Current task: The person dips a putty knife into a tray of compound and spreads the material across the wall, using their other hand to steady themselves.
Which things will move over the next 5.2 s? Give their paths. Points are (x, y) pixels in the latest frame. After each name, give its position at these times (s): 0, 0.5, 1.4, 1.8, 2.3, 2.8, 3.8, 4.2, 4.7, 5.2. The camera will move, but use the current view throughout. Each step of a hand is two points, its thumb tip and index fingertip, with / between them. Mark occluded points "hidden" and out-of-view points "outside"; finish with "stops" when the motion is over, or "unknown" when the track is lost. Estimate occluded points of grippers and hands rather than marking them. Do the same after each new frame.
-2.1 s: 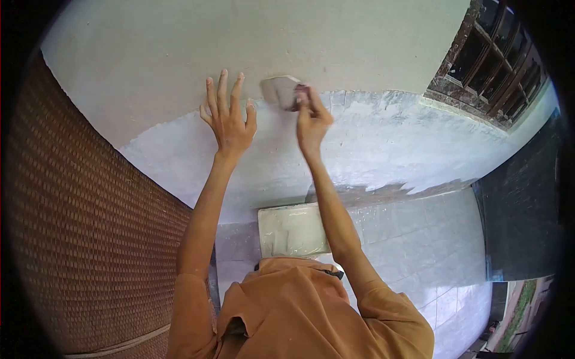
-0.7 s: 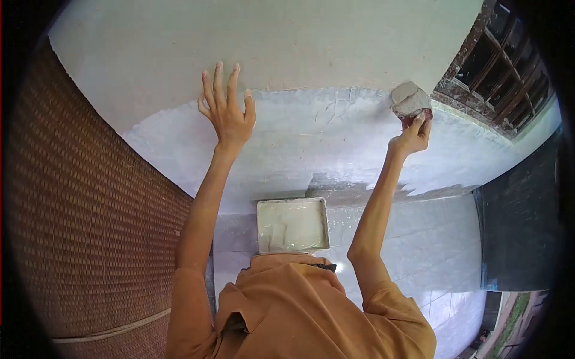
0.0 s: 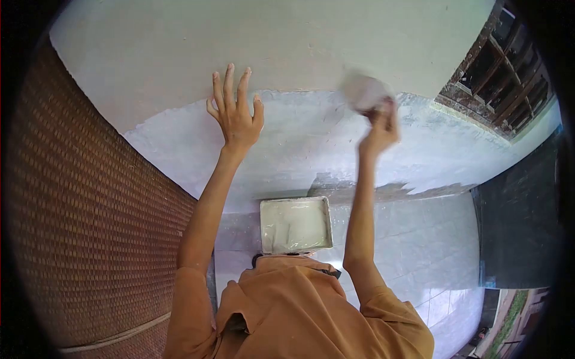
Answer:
reddish compound-coated putty knife: (367, 93) (367, 98) (332, 173) (302, 233) (289, 245) (287, 248) (295, 206) (288, 169) (235, 147) (177, 125)
left hand: (256, 98)/(248, 70) (259, 102)/(252, 75) (262, 180)/(246, 164) (266, 252)/(264, 254) (272, 259)/(277, 259) (271, 261)/(276, 261) (243, 222)/(238, 208) (193, 191)/(170, 168) (144, 151)/(126, 129) (143, 138)/(129, 119)
right hand: (381, 106)/(388, 97) (381, 109)/(387, 99) (345, 177)/(348, 169) (309, 231)/(307, 226) (293, 243)/(289, 241) (289, 244)/(284, 241) (301, 217)/(302, 199) (298, 192)/(303, 164) (235, 171)/(251, 145) (187, 145)/(180, 131)

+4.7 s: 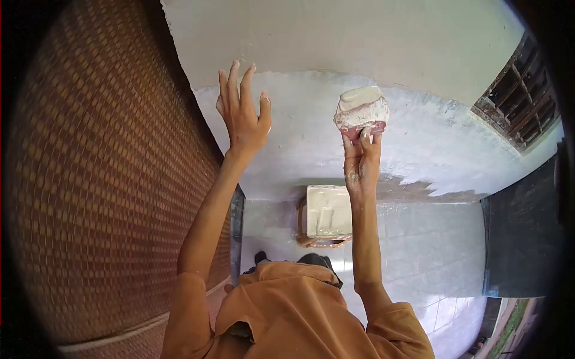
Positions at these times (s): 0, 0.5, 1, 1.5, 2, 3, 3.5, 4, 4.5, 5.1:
reddish compound-coated putty knife: (361, 111) (293, 83) (273, 74) (271, 78) (279, 67) (331, 67) (348, 77) (338, 72) (332, 59) (296, 68)
left hand: (265, 96)/(253, 67) (244, 88)/(235, 64) (231, 84)/(225, 64) (231, 89)/(227, 68) (232, 81)/(227, 59) (232, 81)/(225, 59) (228, 80)/(221, 58) (226, 77)/(219, 55) (228, 73)/(222, 52) (246, 71)/(242, 50)
right hand: (365, 129)/(370, 113) (298, 104)/(298, 88) (263, 95)/(256, 85) (268, 99)/(256, 87) (292, 71)/(305, 53) (341, 75)/(353, 65) (355, 85)/(368, 78) (349, 79)/(360, 70) (342, 68)/(352, 58) (311, 73)/(319, 61)

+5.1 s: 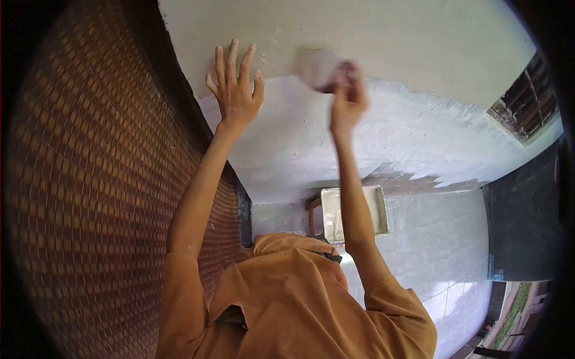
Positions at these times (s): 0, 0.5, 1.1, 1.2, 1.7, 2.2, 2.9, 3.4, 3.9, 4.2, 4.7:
reddish compound-coated putty knife: (323, 70) (334, 70) (326, 67) (365, 71) (326, 62) (324, 52) (382, 75) (364, 78) (403, 85) (300, 60) (284, 63)
left hand: (259, 74)/(253, 47) (266, 71)/(261, 43) (270, 66)/(263, 37) (271, 68)/(264, 39) (261, 68)/(253, 40) unknown
right hand: (341, 78)/(350, 63) (351, 77)/(359, 65) (355, 75)/(363, 62) (378, 77)/(388, 67) (343, 69)/(351, 55) (342, 61)/(351, 46) (384, 84)/(400, 75) (376, 89)/(388, 78) (413, 97)/(422, 92) (317, 65)/(326, 51) (299, 70)/(307, 53)

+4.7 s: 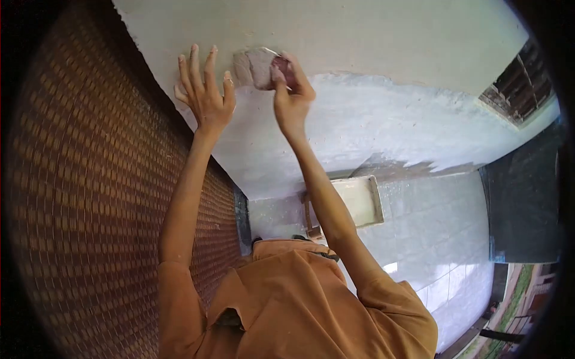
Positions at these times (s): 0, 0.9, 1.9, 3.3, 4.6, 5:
reddish compound-coated putty knife: (261, 69) (386, 85) (365, 81) (380, 219) (342, 223) (352, 217)
left hand: (230, 75)/(216, 48) (221, 82)/(207, 57) (229, 85)/(215, 60) (320, 231)/(309, 225) (333, 238)/(335, 237) (332, 244)/(332, 243)
right hand: (277, 74)/(285, 57) (392, 95)/(404, 89) (375, 90)/(387, 83) (387, 221)/(391, 213) (345, 221)/(340, 220) (357, 214)/(353, 208)

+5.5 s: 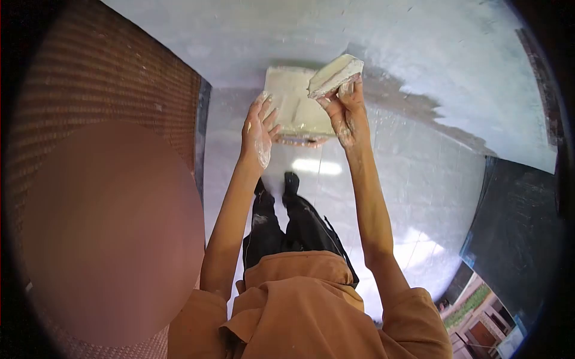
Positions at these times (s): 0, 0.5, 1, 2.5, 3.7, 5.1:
reddish compound-coated putty knife: (335, 77) (490, 52) (525, 82) (511, 43) hidden hidden
left hand: (258, 99)/(265, 93) outside unknown
right hand: (342, 85)/(346, 66) (495, 77)/(495, 55) (525, 100)/(526, 91) unknown

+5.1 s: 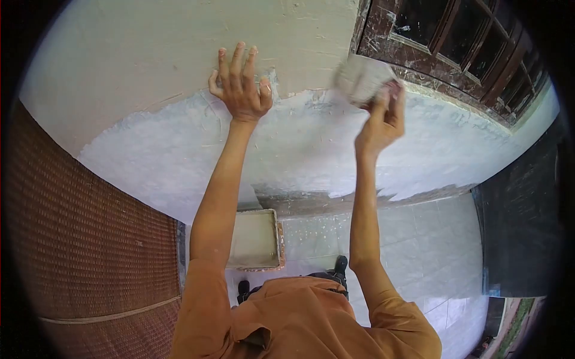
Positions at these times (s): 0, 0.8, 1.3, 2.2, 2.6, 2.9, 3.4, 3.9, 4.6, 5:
reddish compound-coated putty knife: (367, 82) (316, 64) (319, 80) (376, 80) (371, 93) (366, 102) (349, 102) (311, 78) (346, 65) (332, 68)
right hand: (382, 93)/(391, 80) (338, 69)/(349, 51) (337, 83)/(347, 69) (385, 90)/(397, 79) (388, 105)/(397, 95) (379, 112)/(390, 103) (366, 112)/(377, 101) (339, 86)/(348, 71) (368, 73)/(378, 59) (356, 75)/(365, 58)

